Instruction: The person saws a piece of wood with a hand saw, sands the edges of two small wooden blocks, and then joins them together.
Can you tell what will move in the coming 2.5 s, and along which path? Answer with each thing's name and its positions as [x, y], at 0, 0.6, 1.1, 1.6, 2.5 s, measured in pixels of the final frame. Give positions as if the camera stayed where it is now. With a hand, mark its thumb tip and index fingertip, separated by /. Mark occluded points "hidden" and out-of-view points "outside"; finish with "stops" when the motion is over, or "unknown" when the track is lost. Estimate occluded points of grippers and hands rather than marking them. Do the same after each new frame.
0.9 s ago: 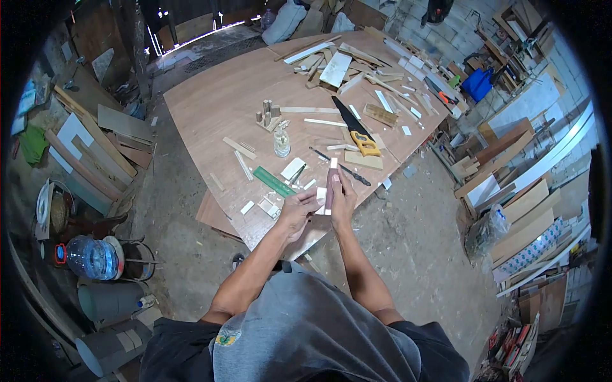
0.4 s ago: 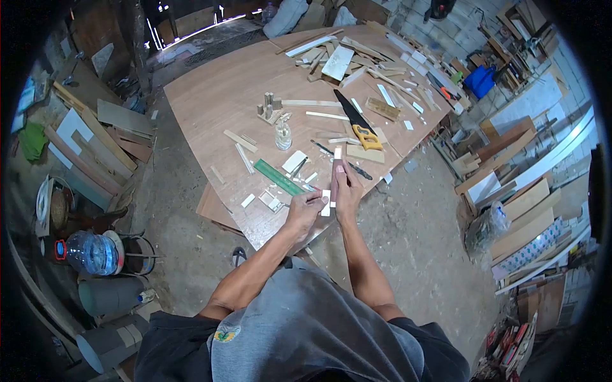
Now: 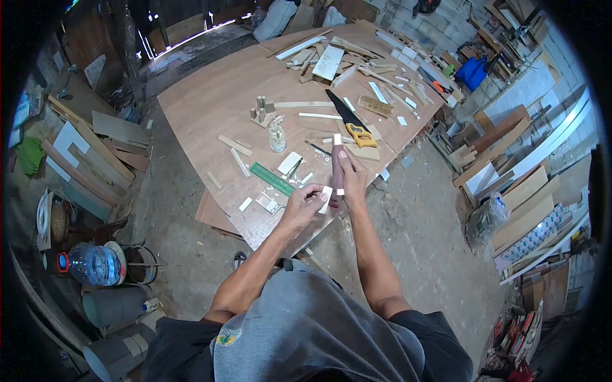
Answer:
wooden stick wrapped in maroon sandpaper: [338, 165] [325, 201] [322, 195] [321, 205] [316, 188]
small pale wooden block: [324, 200] [310, 203] [303, 198] [304, 196] [311, 210]
left hand: [326, 195]/[327, 190] [314, 203]/[316, 198] [304, 196]/[303, 191] [307, 192]/[307, 187] [308, 207]/[308, 199]
right hand: [341, 155]/[341, 149] [310, 182]/[309, 179] [329, 185]/[325, 178] [329, 184]/[322, 182] [318, 178]/[320, 173]

